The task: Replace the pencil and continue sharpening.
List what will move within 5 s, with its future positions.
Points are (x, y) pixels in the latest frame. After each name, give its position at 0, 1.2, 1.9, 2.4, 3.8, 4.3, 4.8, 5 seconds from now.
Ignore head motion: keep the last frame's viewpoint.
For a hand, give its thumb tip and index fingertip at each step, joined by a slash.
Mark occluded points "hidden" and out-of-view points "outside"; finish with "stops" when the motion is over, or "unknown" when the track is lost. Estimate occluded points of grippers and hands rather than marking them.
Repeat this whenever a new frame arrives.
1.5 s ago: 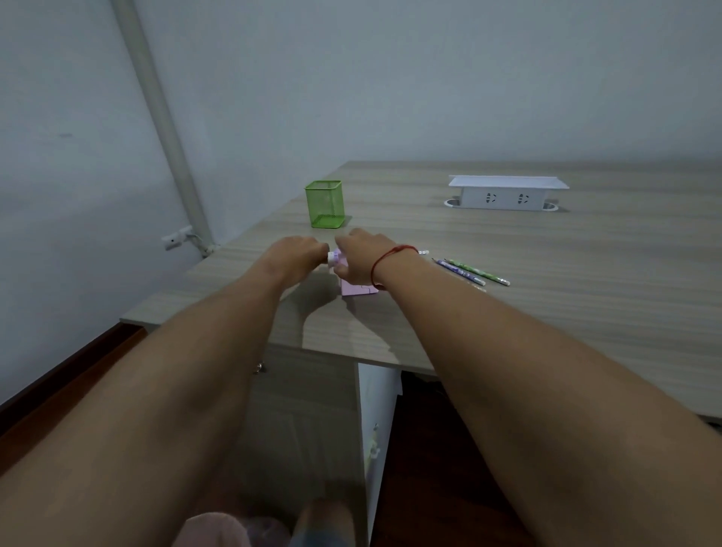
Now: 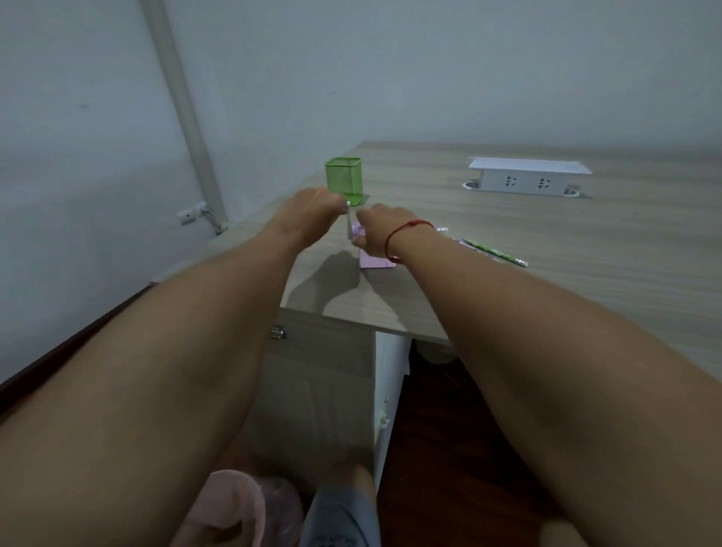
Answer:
left hand: (342, 209)/(340, 209) (338, 231)/(337, 231) (337, 215)/(340, 214) (343, 246)/(340, 247) (343, 248)/(341, 249) (342, 247)/(335, 248) (339, 201)/(337, 202) (345, 226)/(343, 226)

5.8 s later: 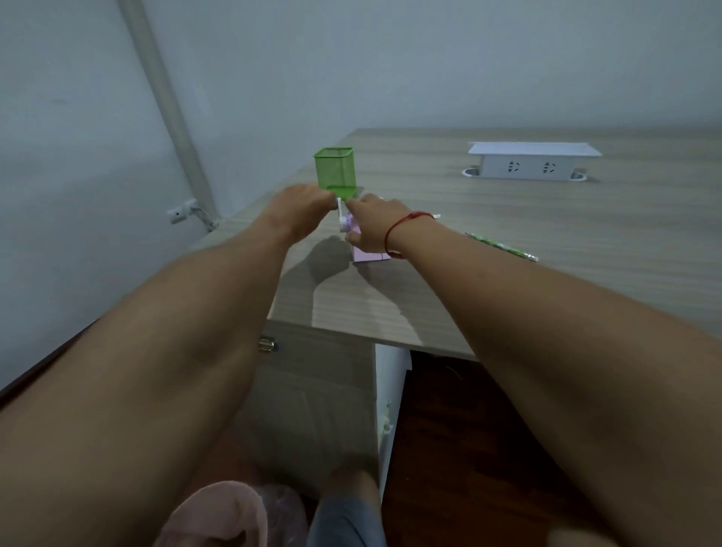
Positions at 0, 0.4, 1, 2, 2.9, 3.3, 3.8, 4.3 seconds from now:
pink hand-crank pencil sharpener: (367, 241) (368, 241) (368, 241) (361, 240) (368, 239) (369, 229) (370, 230) (380, 229)
purple patterned pencil: (434, 215) (434, 215) (434, 215) (434, 215) (411, 218) (402, 219) (416, 223) (511, 230)
left hand: (330, 204)/(337, 202) (334, 225)/(335, 224) (334, 235)/(326, 239) (332, 225)/(326, 228) (338, 245)/(330, 254) (335, 216)/(334, 208) (360, 198)/(366, 205) (371, 197)/(375, 205)
right hand: (346, 229)/(349, 207) (345, 231)/(354, 220) (346, 229)/(350, 210) (348, 234)/(347, 209) (340, 226)/(348, 207) (402, 218)/(398, 223) (432, 220)/(429, 222) (512, 236)/(513, 229)

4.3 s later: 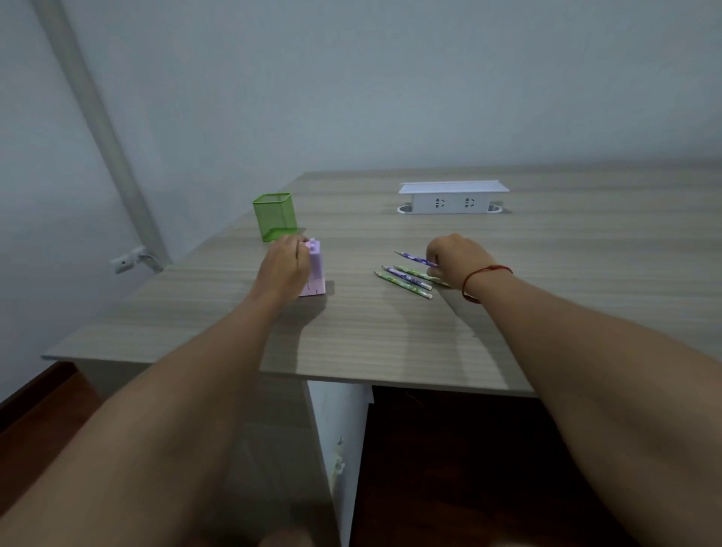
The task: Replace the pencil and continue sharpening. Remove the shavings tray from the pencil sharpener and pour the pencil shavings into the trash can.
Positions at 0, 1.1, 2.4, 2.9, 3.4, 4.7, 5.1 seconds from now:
pink hand-crank pencil sharpener: (311, 268) (307, 267) (306, 266) (305, 266) (307, 270) (279, 285) hidden
translucent pink shavings tray: (318, 286) (318, 286) (325, 279) (338, 273) (354, 233) (5, 452) outside
purple patterned pencil: (425, 262) (448, 276) (448, 276) (448, 276) hidden hidden hidden
left hand: (299, 240)/(305, 246) (293, 244)/(294, 263) (289, 243)/(298, 245) (288, 243)/(290, 266) (312, 221)/(310, 221) outside/(1, 456) outside
right hand: (430, 266)/(432, 261) (317, 293)/(323, 263) (313, 293)/(327, 282) (333, 285)/(345, 271) (348, 242)/(367, 227) outside/(10, 449) outside

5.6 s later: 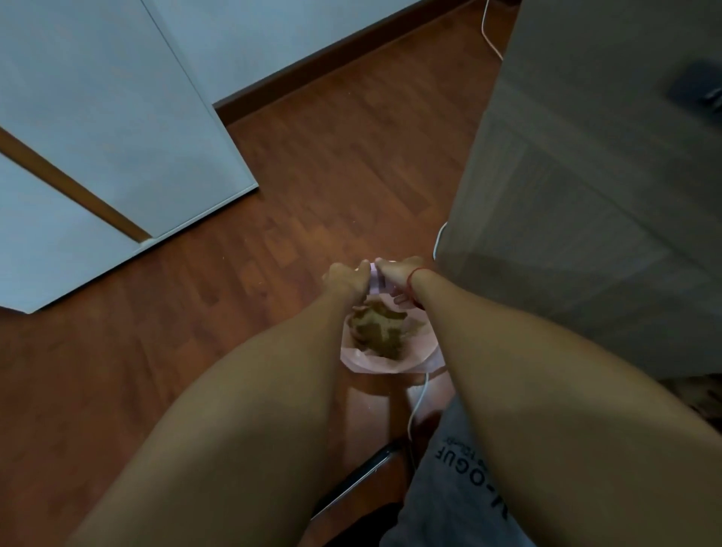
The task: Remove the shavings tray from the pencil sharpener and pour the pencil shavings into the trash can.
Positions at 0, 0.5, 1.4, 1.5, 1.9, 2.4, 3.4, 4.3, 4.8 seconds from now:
translucent pink shavings tray: (375, 277) (372, 270) (373, 258) (372, 257) (371, 257) (370, 251) (364, 244) stops
left hand: (366, 259)/(359, 282) (364, 249)/(347, 270) (359, 236)/(340, 258) (358, 235)/(342, 257) (358, 235)/(348, 258) (353, 233)/(350, 255) (348, 227)/(340, 246) (349, 229)/(340, 247) (347, 226)/(342, 252)
right hand: (377, 258)/(381, 277) (374, 246)/(384, 276) (365, 231)/(381, 259) (367, 231)/(378, 259) (368, 235)/(379, 259) (365, 230)/(371, 250) stops

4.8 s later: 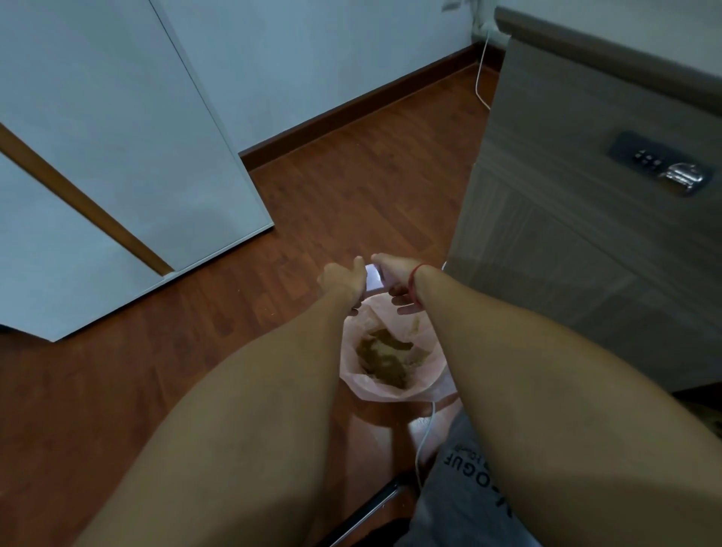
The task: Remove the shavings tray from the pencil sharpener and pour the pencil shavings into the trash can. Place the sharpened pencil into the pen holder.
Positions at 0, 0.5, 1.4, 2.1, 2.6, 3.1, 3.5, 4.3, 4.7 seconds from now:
translucent pink shavings tray: (373, 276) (366, 146) outside outside outside outside outside outside outside
left hand: (358, 258)/(353, 281) (343, 157)/(347, 142) unknown
right hand: (371, 258)/(379, 282) (364, 167)/(380, 141) outside outside outside outside outside outside outside

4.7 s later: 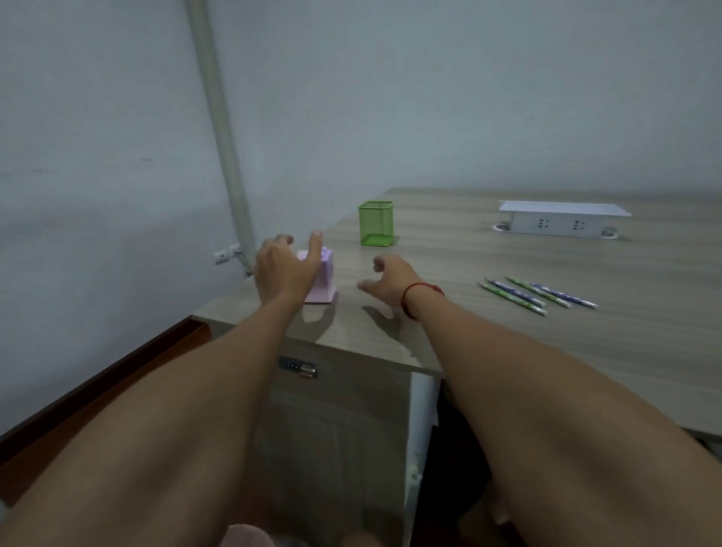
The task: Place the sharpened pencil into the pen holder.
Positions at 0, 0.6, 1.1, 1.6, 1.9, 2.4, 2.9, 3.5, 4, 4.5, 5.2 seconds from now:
purple patterned pencil: (564, 295) (564, 295) (564, 295) (564, 295) (564, 295) (564, 295) (564, 295) (564, 295) (564, 295) (577, 295) (587, 267)
green patterned pencil: (538, 292) (538, 292) (538, 292) (538, 292) (538, 292) (538, 292) (538, 292) (538, 292) (538, 292) (543, 294) (493, 228)
purple patterned pencil: (516, 292) (516, 293) (538, 298) (461, 236) (408, 192) (394, 166) (385, 220) stops
green patterned pencil: (512, 298) (505, 302) (463, 306) (403, 242) (379, 210) (372, 178) (369, 219) (377, 224) stops
left hand: (314, 230)/(290, 240) (495, 273)/(462, 269) (479, 285)/(465, 277) (403, 212)/(406, 221) (384, 179)/(382, 181) (370, 156)/(366, 155) (369, 200)/(366, 198) (372, 194)/(361, 193) (487, 229)/(464, 222) (549, 286)/(523, 272) (517, 277)/(505, 267)
right hand: (358, 282)/(375, 263) (515, 290)/(521, 296) (533, 299)/(546, 292) (459, 228)/(466, 242) (408, 185)/(409, 204) (396, 147)/(397, 143) (381, 203)/(385, 204) (396, 195)/(400, 190) (513, 228)/(513, 216) (584, 300)/(576, 292) (592, 282)/(583, 262)

